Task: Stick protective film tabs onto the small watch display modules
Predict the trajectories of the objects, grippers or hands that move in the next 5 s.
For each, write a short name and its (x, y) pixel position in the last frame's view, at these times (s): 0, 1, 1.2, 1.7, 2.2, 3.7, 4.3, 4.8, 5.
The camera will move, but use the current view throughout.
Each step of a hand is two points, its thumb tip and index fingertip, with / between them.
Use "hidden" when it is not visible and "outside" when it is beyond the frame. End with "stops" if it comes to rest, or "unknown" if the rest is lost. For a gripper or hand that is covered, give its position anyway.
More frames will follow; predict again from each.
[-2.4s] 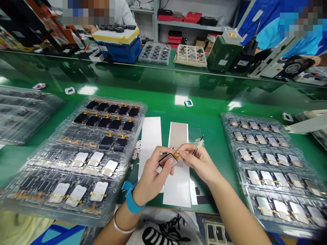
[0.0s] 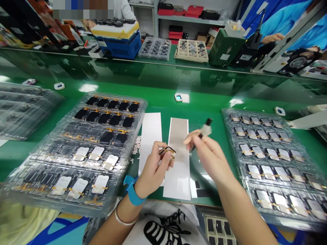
black tweezers with taped handle: (201, 135) (217, 153) (220, 160) (213, 160) (212, 161) (232, 180) (239, 180) (221, 168) (218, 165)
watch display module with orange flex cable: (168, 153) (173, 154) (174, 156) (174, 156) (173, 156) (192, 179) (172, 162) (172, 156) (172, 154)
beige film tab: hidden (187, 155) (183, 155) (177, 154) (176, 156) hidden hidden hidden hidden
small black adhesive strip: hidden hidden hidden hidden hidden (205, 183) (181, 162) (175, 153) (174, 152)
left hand: (170, 151)/(169, 153) (176, 152)/(175, 155) (175, 149)/(174, 152) (171, 149)/(174, 151) (172, 149)/(173, 152) (198, 180)/(196, 183) (183, 160)/(190, 151) (175, 154)/(183, 138) (176, 154)/(182, 137)
right hand: (193, 138)/(184, 146) (205, 151)/(208, 152) (205, 154)/(209, 155) (196, 155)/(201, 156) (195, 155)/(200, 157) (219, 180)/(220, 181) (203, 169)/(217, 171) (193, 160)/(201, 162) (192, 158)/(200, 159)

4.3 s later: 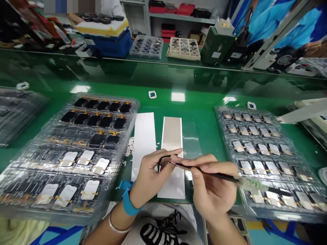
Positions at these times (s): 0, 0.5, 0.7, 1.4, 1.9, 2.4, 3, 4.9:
black tweezers with taped handle: (227, 178) (210, 166) (208, 163) (206, 159) (205, 159) (206, 164) (205, 165) hidden
watch display module with orange flex cable: (165, 162) (166, 156) (165, 155) (165, 153) (166, 153) (166, 154) (167, 153) (32, 188)
small black adhesive strip: (171, 162) (165, 153) (165, 152) (166, 152) hidden hidden hidden hidden
left hand: (175, 160)/(182, 151) (168, 154)/(175, 137) (168, 154)/(174, 136) (166, 152)/(172, 135) (166, 153)/(171, 135) (166, 153)/(172, 135) (166, 154)/(172, 135) (18, 185)/(18, 177)
right hand: (193, 168)/(205, 170) (183, 160)/(190, 161) (183, 158)/(190, 158) (183, 157)/(189, 155) (183, 157)/(188, 155) (181, 158)/(187, 157) (179, 159)/(184, 158) unknown

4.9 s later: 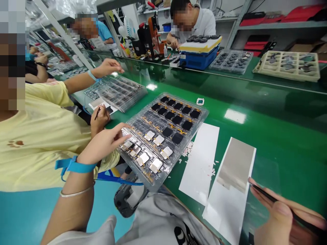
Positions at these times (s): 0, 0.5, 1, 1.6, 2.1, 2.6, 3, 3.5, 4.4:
black tweezers with taped handle: hidden hidden hidden outside (241, 213) (239, 175) (252, 174) (273, 187) (269, 187)
watch display module with orange flex cable: (168, 132) (168, 132) (169, 132) (218, 196) (218, 180) (213, 178) (213, 172) (227, 173) (225, 175)
left hand: (132, 139)/(130, 133) (138, 134)/(135, 137) (173, 133)/(169, 131) (223, 192)/(223, 198) (228, 182)/(228, 186) (222, 178)/(221, 179) (219, 170)/(215, 170) (229, 172)/(230, 172) (234, 176)/(229, 173)

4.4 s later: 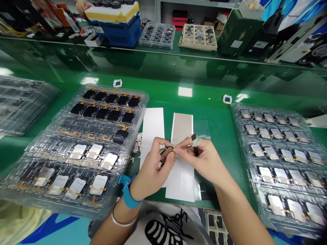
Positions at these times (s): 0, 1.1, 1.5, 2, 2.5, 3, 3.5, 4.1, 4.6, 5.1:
black tweezers with taped handle: (196, 147) (210, 155) (206, 152) (205, 154) (216, 156) (232, 159) (226, 161) (223, 160) (226, 166) (245, 170)
watch display module with orange flex cable: (168, 154) (175, 151) (172, 148) (173, 150) (110, 199) (175, 156) (179, 154) (179, 154) (179, 157) (173, 154)
beige film tab: hidden (182, 156) (182, 156) (180, 159) (185, 158) (191, 157) (184, 151) (183, 151) (184, 155) (177, 154)
left hand: (173, 151)/(170, 150) (176, 151)/(177, 153) (176, 149)/(175, 150) (176, 150)/(176, 152) (114, 197)/(115, 196) (176, 150)/(176, 153) (178, 149)/(180, 149) (177, 148)/(181, 150) (180, 149)/(180, 152) (176, 148)/(171, 150)
right hand: (176, 147)/(175, 153) (198, 153)/(200, 154) (190, 153)/(193, 153) (191, 154)/(193, 155) unknown

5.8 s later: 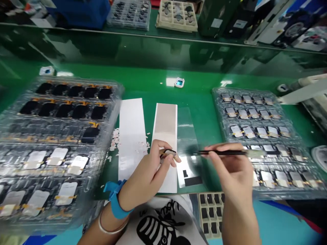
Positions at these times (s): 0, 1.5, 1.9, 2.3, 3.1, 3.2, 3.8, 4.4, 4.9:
black tweezers with taped handle: (234, 152) (231, 161) (228, 161) (258, 173) (222, 160) (223, 163) (218, 167) (215, 162) (215, 166)
watch display module with orange flex cable: (168, 154) (174, 162) (186, 173) (176, 161) (166, 155) (166, 153) (165, 151) stops
small black adhesive strip: (185, 174) (185, 174) (185, 174) (192, 165) (171, 153) (169, 152) (167, 152) hidden hidden
left hand: (171, 155)/(172, 154) (183, 164)/(186, 163) (190, 178)/(192, 180) (183, 163)/(188, 159) (169, 153)/(178, 142) (170, 153)/(178, 136) (168, 156)/(175, 133) (168, 154)/(174, 132) (167, 153)/(174, 132)
right hand: (212, 152)/(217, 152) (212, 161)/(217, 161) (209, 161)/(212, 161) (224, 166)/(237, 168) (193, 155)/(202, 156) (194, 156)/(203, 156) (187, 158)/(196, 159) stops

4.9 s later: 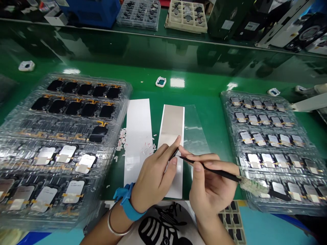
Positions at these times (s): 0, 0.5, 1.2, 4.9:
watch display module with orange flex cable: (98, 133) (98, 133) (98, 133) (114, 170)
left hand: (175, 157)/(182, 135) (175, 158)/(183, 136) (175, 159)/(182, 137) (125, 164)/(118, 164)

